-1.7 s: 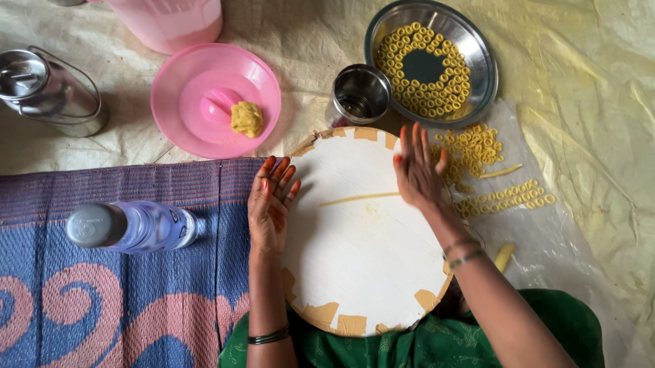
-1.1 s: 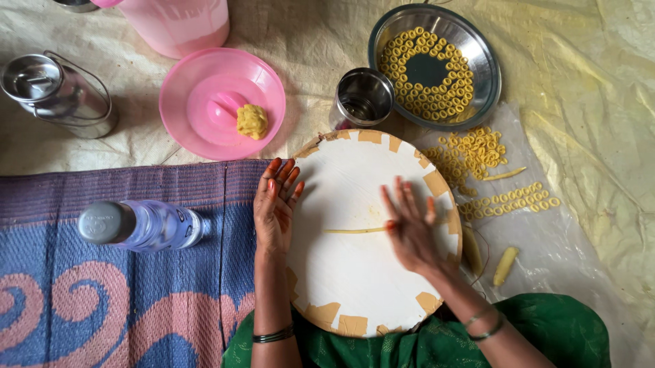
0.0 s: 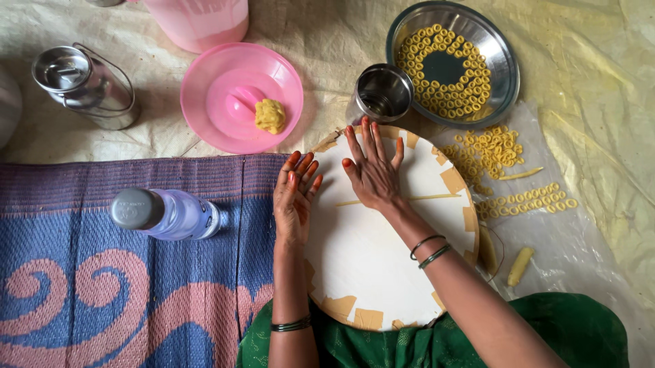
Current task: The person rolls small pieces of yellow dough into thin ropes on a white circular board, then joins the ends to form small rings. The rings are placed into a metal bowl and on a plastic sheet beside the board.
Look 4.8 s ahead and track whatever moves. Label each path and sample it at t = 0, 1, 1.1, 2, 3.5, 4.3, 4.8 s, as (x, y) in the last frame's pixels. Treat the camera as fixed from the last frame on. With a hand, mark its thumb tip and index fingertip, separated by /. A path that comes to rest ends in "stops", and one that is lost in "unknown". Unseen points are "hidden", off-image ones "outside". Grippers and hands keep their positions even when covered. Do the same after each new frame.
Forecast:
thin yellow dough rope: (399, 199) (398, 209) (402, 217) (400, 226) (399, 208) (381, 204) (372, 217)
left hand: (292, 173)/(296, 154) (293, 172)/(298, 152) (293, 171)/(297, 152) (294, 170)/(299, 152) (354, 207)/(357, 210) (349, 191)/(359, 188) (357, 200)/(362, 187)
right hand: (344, 159)/(350, 127) (331, 204)/(332, 168) (334, 228)/(333, 191) (370, 240)/(361, 201) (376, 205)/(372, 197) (362, 201)/(357, 194) (366, 203)/(356, 207)

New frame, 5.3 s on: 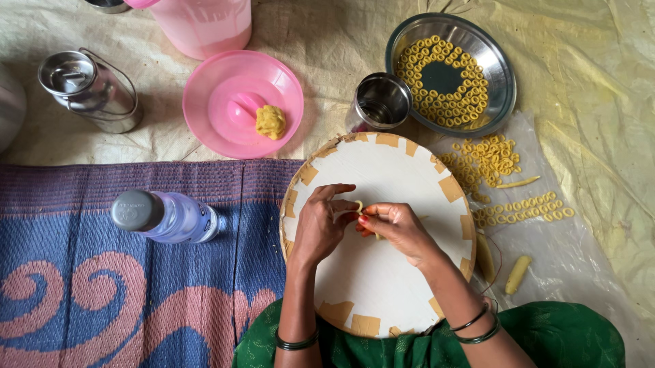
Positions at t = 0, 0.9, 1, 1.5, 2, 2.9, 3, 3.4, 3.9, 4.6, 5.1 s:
thin yellow dough rope: (376, 231) (397, 233) stops
small yellow dough ring: hidden (360, 189) (362, 190) (365, 193) (475, 242) (546, 266) (554, 268) (576, 215) (545, 215) (540, 215) (566, 224)
left hand: (353, 216)/(358, 204) (353, 199)/(359, 196) (356, 201)/(360, 198) (350, 198)/(354, 195) (423, 229)/(420, 222) (477, 259)/(480, 249) (473, 259)/(477, 247) (390, 218)/(357, 199) (384, 223)/(339, 210) (382, 224)/(340, 211) (368, 221)/(332, 208)
right hand: (362, 219)/(357, 221) (377, 215)/(378, 200) (379, 217)/(378, 205) (395, 232)/(392, 221) (469, 252)/(459, 240) (459, 227)/(453, 231) (467, 228)/(458, 229) (515, 194)/(513, 187) (520, 208)/(523, 205) (518, 211)/(520, 206) (495, 178)/(495, 171)

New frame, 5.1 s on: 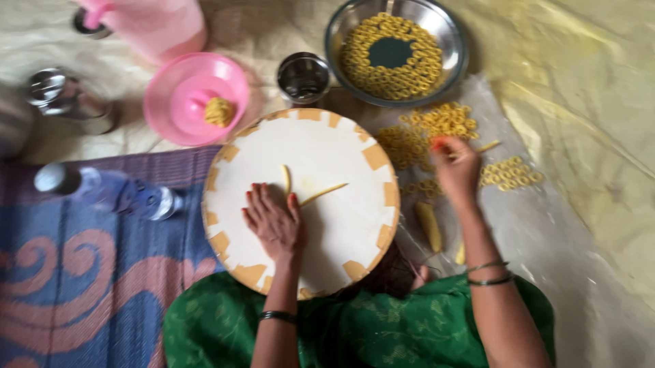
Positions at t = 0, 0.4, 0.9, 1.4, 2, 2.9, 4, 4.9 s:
thin yellow dough rope: (305, 201) (301, 206) (326, 182) (363, 173) (372, 169) (328, 195) (338, 200) (345, 200)
small yellow dough ring: (514, 189) (497, 189) stops
left hand: (290, 193)/(259, 182) (275, 199)/(261, 186) (300, 207)/(285, 180) (354, 206)/(346, 185) (370, 205)/(372, 199) (325, 193)/(331, 198) (331, 194)/(341, 194) (324, 185)/(329, 182)
right hand: (435, 146)/(433, 139) (322, 204)/(314, 192) (341, 184)/(337, 182) (374, 169)/(368, 166) (386, 165)/(380, 163) (333, 205)/(326, 196) (345, 204)/(338, 207) (344, 198)/(344, 192)

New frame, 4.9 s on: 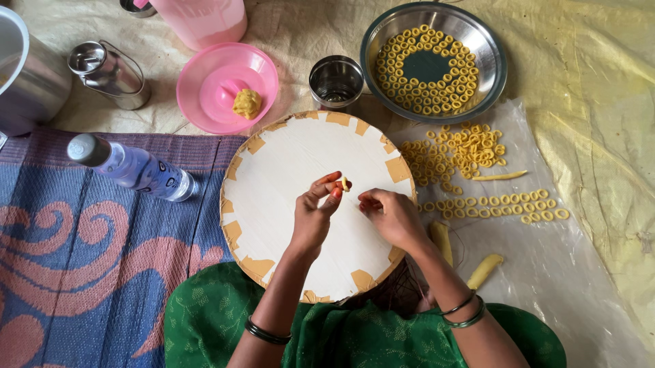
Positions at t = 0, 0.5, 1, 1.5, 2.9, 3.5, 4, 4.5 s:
thin yellow dough rope: (370, 213) (376, 234) stops
small yellow dough ring: (346, 184) (349, 184) (351, 183) (352, 188) (366, 197) (374, 190) (424, 176) (536, 217)
left hand: (344, 192)/(350, 189) (350, 196)/(353, 187) (349, 193)/(353, 190) (346, 189)/(354, 186) (358, 205)/(363, 195) (333, 192)/(327, 173) (337, 192)/(329, 169) (341, 192)/(333, 170)
right hand: (363, 207)/(363, 201) (361, 206)/(362, 200) (361, 206)/(360, 200) (361, 206)/(361, 199) (376, 205)/(360, 187) (381, 190)/(368, 186) (425, 178)/(422, 170) (540, 218)/(538, 213)

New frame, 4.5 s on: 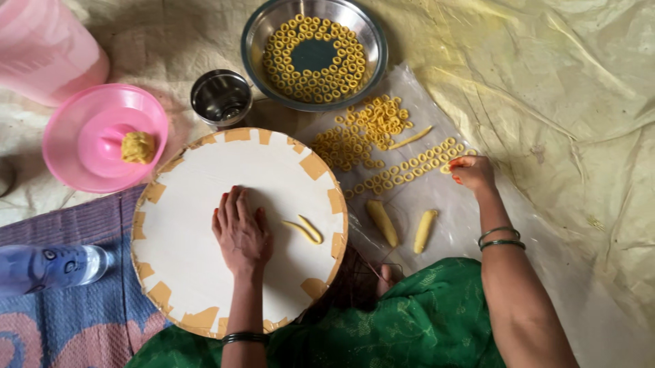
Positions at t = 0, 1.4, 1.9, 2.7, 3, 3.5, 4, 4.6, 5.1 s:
thin yellow dough rope: (312, 237) (312, 237) (312, 237) (303, 231) (313, 238) (309, 220) (304, 216) (296, 213) (295, 226)
small yellow dough ring: (446, 168) (437, 175) (432, 178) (420, 185) stops
left hand: (259, 209)/(243, 191) (259, 208)/(244, 188) (258, 207)/(243, 189) (251, 213)/(240, 194) (251, 214)/(240, 195) (252, 213)/(242, 194) (278, 225)/(281, 220) (283, 222)/(292, 222) (284, 218)/(291, 218)
right hand: (450, 167)/(448, 163) (441, 175)/(440, 170) (443, 157)/(439, 152) (300, 229)/(305, 221) (305, 219)/(308, 214) (310, 227)/(308, 214) (303, 223)/(302, 214) (300, 223)/(290, 212) (294, 229)/(291, 235)

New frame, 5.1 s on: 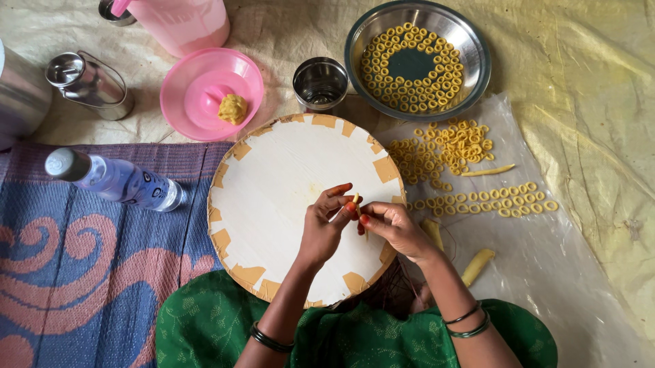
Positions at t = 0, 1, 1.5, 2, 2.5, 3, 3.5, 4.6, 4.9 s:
thin yellow dough rope: (362, 217) (371, 225) (384, 227) (379, 225) (371, 223) (367, 222) (361, 222) (365, 230) (365, 230)
small yellow dough ring: hidden hidden (356, 201) (351, 198) (350, 200) (347, 195) (349, 193) (347, 191) (365, 201)
left hand: (355, 206)/(361, 208) (354, 219)/(354, 225) (352, 207)/(358, 204) (345, 200)/(353, 196) (344, 197)/(350, 198) (352, 205)/(350, 201) (345, 195)/(351, 191) (342, 196)/(350, 194) (361, 209)/(362, 204)
right hand: (362, 219)/(356, 224) (365, 233)/(361, 231) (374, 209)/(369, 211) (367, 212)/(364, 218) (360, 214)/(359, 218) (359, 216)/(356, 217) (357, 216)/(354, 209) (360, 215)/(358, 209) (374, 213)/(362, 195)

